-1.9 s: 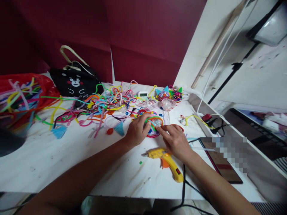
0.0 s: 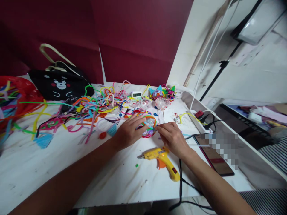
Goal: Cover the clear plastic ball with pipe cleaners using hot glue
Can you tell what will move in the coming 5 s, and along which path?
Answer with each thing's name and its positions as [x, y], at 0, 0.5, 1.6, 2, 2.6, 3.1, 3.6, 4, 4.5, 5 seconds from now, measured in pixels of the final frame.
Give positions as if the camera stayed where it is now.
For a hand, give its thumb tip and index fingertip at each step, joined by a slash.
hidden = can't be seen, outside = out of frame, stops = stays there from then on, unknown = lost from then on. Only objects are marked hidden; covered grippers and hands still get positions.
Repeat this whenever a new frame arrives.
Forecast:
yellow hot glue gun: [161, 157] [162, 154] [178, 125] [182, 115] [174, 124] [175, 125] [173, 124] stops
light blue pipe cleaner: [153, 128] [161, 131] [159, 131] [160, 132] [158, 131] stops
right hand: [161, 132]/[153, 129] [167, 160]/[167, 157] [185, 142]/[181, 134] [183, 128]/[186, 122] [173, 134]/[175, 128] [174, 136]/[176, 128] [171, 133]/[172, 127] [170, 132]/[170, 130] [169, 133]/[173, 134] [171, 133]/[174, 133]

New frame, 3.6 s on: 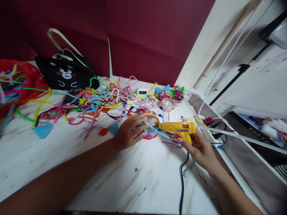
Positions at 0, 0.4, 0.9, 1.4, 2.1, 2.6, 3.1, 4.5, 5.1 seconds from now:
yellow hot glue gun: [181, 129] [179, 128] [178, 128] [180, 130] [178, 131] [177, 132] [176, 136] [174, 142] [175, 142]
light blue pipe cleaner: [163, 135] [163, 135] [162, 136] [162, 135] [162, 135] [162, 134] [162, 134] [151, 128] [152, 128]
right hand: [178, 140]/[180, 133] [177, 138]/[177, 136] [176, 139]/[179, 140] [178, 140]/[180, 139] [176, 140]/[176, 137] [175, 140]/[178, 140] [176, 143]/[175, 140] [173, 148]/[171, 134] [173, 148]/[170, 136]

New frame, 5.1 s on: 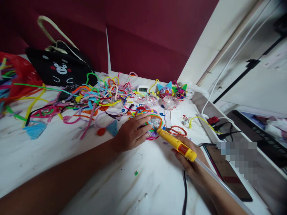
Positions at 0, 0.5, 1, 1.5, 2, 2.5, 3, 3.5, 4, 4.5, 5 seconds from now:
yellow hot glue gun: [178, 145] [179, 145] [181, 145] [183, 146] stops
light blue pipe cleaner: [153, 128] [154, 129] [154, 129] [156, 130] [158, 132] [161, 134] stops

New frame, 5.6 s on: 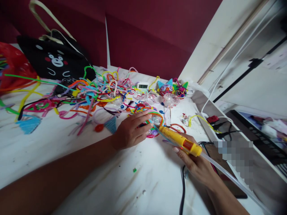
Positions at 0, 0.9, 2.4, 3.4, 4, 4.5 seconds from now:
yellow hot glue gun: [182, 142] [187, 140] [188, 139] stops
right hand: [176, 148]/[174, 134] [180, 149]/[179, 141] [180, 148]/[178, 145] [179, 148]/[178, 147] [181, 148]/[180, 145] [180, 147]/[180, 147]

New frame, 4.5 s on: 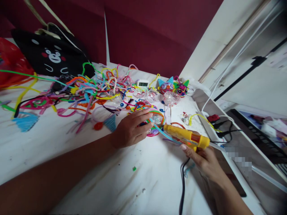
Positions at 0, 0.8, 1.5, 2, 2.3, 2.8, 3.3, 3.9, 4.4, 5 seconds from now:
yellow hot glue gun: [189, 137] [189, 137] [190, 137] [196, 136] [197, 125] [180, 136] [183, 147] stops
light blue pipe cleaner: [164, 134] [164, 133] [164, 133] [165, 134] [167, 135] [166, 139] [160, 127] [157, 125] [156, 124] [155, 124]
right hand: [181, 146]/[181, 145] [180, 146]/[180, 146] [182, 145]/[183, 146] [187, 143]/[190, 149] [187, 129]/[192, 138] [177, 133]/[179, 129] [168, 131]/[161, 128] [163, 124]/[159, 125] stops

